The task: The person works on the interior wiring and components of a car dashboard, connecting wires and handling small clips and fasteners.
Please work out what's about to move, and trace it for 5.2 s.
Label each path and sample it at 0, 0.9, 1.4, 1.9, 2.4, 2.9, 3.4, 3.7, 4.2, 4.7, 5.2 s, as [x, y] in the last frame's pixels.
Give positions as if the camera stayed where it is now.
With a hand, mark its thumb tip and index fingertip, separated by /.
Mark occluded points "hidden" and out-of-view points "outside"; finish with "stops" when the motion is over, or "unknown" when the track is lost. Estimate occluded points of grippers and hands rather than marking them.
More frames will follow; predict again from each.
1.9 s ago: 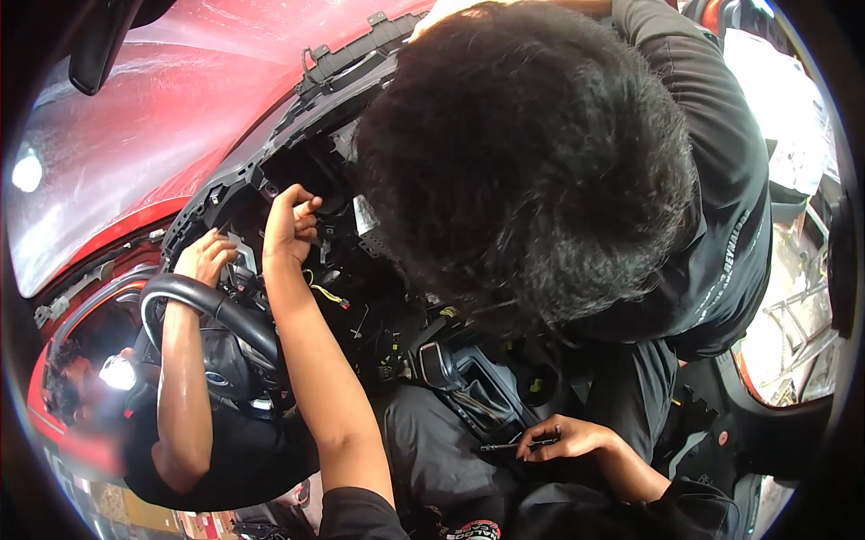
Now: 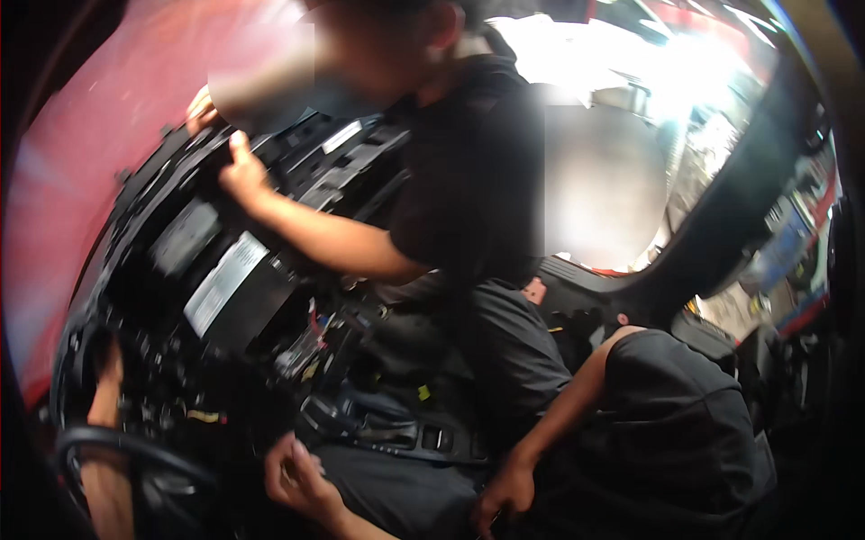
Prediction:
left hand: [294, 446]/[292, 437] [148, 339]/[133, 362] [152, 331]/[137, 344] [152, 338]/[137, 340] [144, 342]/[139, 345] [143, 343]/[140, 346] [144, 349]/[142, 352] [146, 354]/[130, 362] [157, 317]/[143, 328] [163, 315]/[153, 322] [176, 321]/[160, 311]
right hand: [512, 521]/[491, 537] [167, 337]/[158, 314] [144, 323]/[130, 256] [151, 321]/[130, 260] [142, 318]/[124, 264] [142, 322]/[124, 265] [139, 322]/[124, 270] [143, 321]/[127, 272] [155, 321]/[136, 270] [154, 316]/[120, 285] [186, 330]/[165, 323]

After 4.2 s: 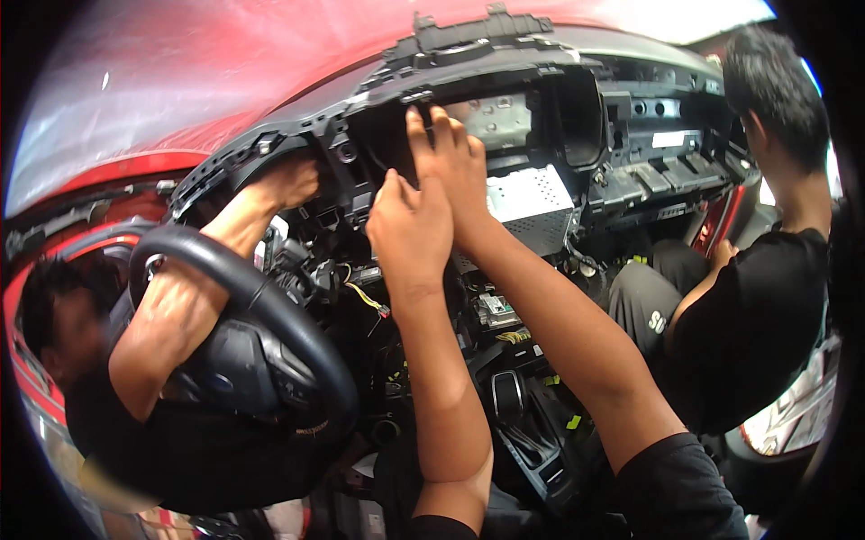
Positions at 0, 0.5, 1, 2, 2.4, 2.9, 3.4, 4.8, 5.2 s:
left hand: [417, 176]/[382, 173] [421, 177]/[391, 174] [428, 192]/[406, 168] [486, 191]/[442, 172] [480, 191]/[443, 175] [473, 191]/[442, 180] [468, 186]/[444, 184] [477, 174]/[427, 176] [452, 178]/[395, 166]
right hand: [399, 175]/[414, 112] [403, 170]/[385, 114] [443, 212]/[419, 188] [311, 161]/[345, 167] [303, 171]/[340, 174] [299, 166]/[344, 173] [308, 149]/[345, 151] [340, 188]/[361, 171] [354, 312]/[360, 269]

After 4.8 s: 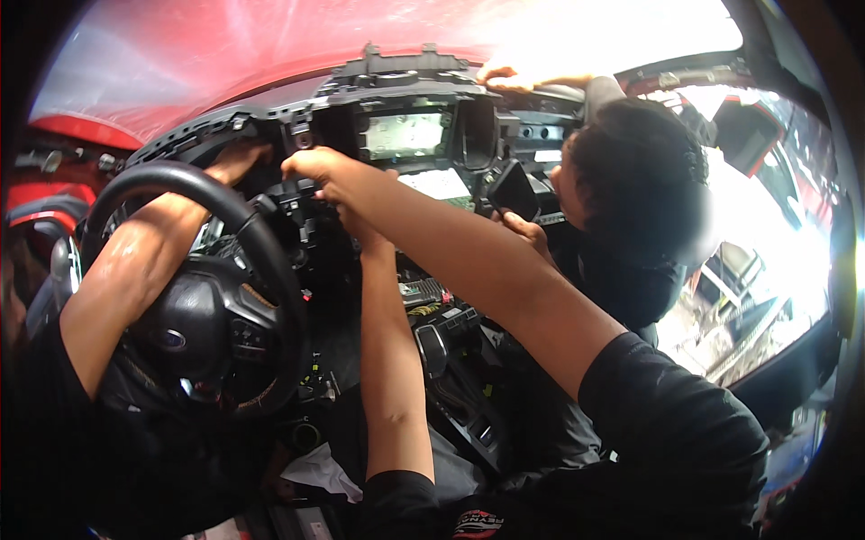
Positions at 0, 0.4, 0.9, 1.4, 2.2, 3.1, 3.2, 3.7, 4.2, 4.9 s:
left hand: [392, 175]/[349, 177] [373, 176]/[326, 165] [346, 184]/[307, 169] [335, 178]/[314, 168] [309, 170]/[276, 169] [315, 169]/[269, 168] [312, 173]/[263, 171] [410, 179]/[390, 165] [587, 242]/[578, 230] [305, 178]/[281, 180]
right hand: [280, 177]/[294, 168] [305, 265]/[307, 234] [494, 381]/[487, 377] [501, 435]/[492, 428] [494, 445]/[481, 431] [494, 437]/[484, 426] [493, 437]/[483, 426] [483, 429]/[475, 421] [647, 482]/[650, 477] [377, 438]/[368, 401]

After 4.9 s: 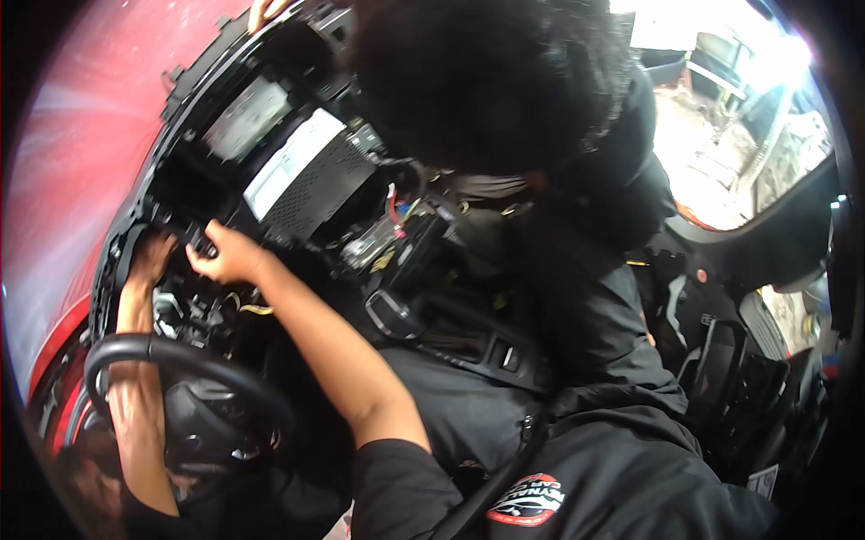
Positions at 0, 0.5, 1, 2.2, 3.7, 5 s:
smartphone in beige case: hidden hidden hidden [312, 203] [319, 162] [378, 100]
left hand: [209, 218]/[195, 234] [178, 220]/[166, 241] [178, 222]/[171, 243] [291, 192]/[279, 184] [315, 71]/[295, 64] [320, 64]/[273, 62]
right hand: [400, 415]/[376, 383] [457, 426]/[429, 379] [649, 401]/[624, 342] [359, 139]/[335, 165] [332, 137]/[393, 70] [374, 142]/[411, 72]

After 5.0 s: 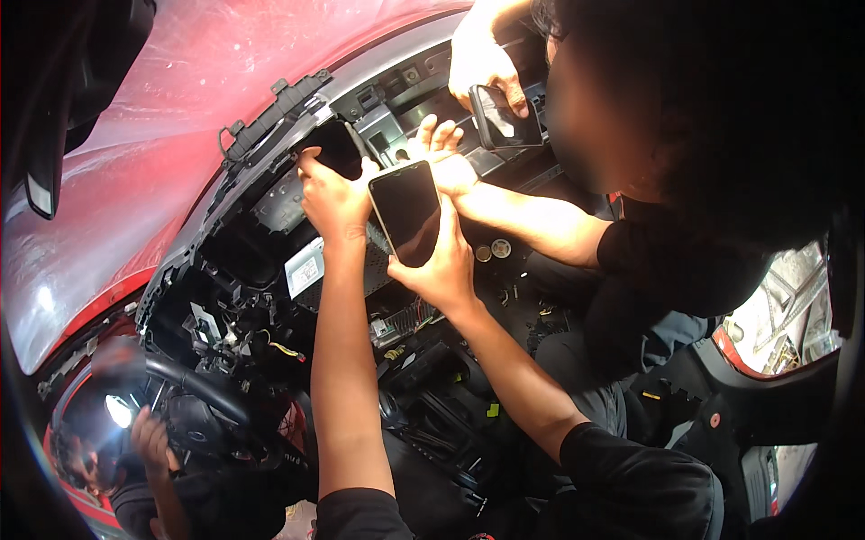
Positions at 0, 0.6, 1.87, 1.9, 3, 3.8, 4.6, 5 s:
smartphone in beige case: [408, 213] [406, 219] [270, 265] [268, 264] [276, 299] [352, 370] [450, 414] [407, 505]
left hand: [363, 159]/[316, 151] [365, 160]/[337, 162] [247, 277]/[241, 255] [250, 277]/[241, 256] [259, 298]/[263, 288] [257, 307]/[264, 309] [305, 361]/[308, 355] [403, 446]/[404, 445]
right hand: [397, 257]/[446, 188] [398, 259]/[444, 188] [313, 291]/[251, 238] [311, 291]/[249, 238] [315, 325]/[264, 269] [376, 415]/[364, 343] [467, 474]/[441, 395] [438, 515]/[401, 467]

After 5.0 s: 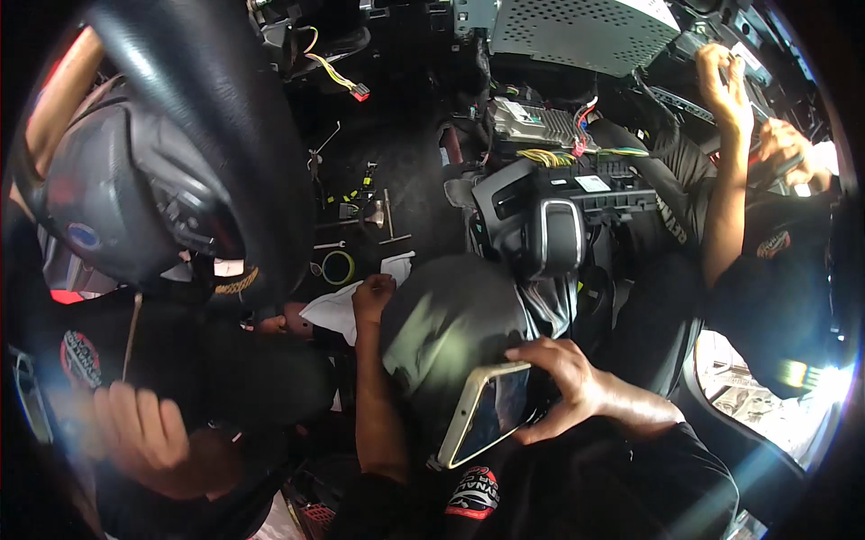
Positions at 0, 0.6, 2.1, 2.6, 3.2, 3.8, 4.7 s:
smartphone in beige case: [487, 412] [467, 412] [487, 450] stops
small metal bolt with washer: hidden hidden [550, 386] [556, 352] [570, 351] [594, 369] [614, 360]
left hand: [388, 280]/[387, 277] [368, 166]/[367, 157] [509, 435]/[535, 388] [514, 396]/[525, 335] [569, 392]/[557, 343] [587, 377]/[601, 357] [608, 383]/[615, 357]
right hand: [522, 430]/[513, 352] [492, 428]/[495, 348] [581, 390]/[566, 368] [588, 384]/[573, 375] [580, 372]/[565, 356] [588, 382]/[582, 362] [620, 374]/[596, 350]

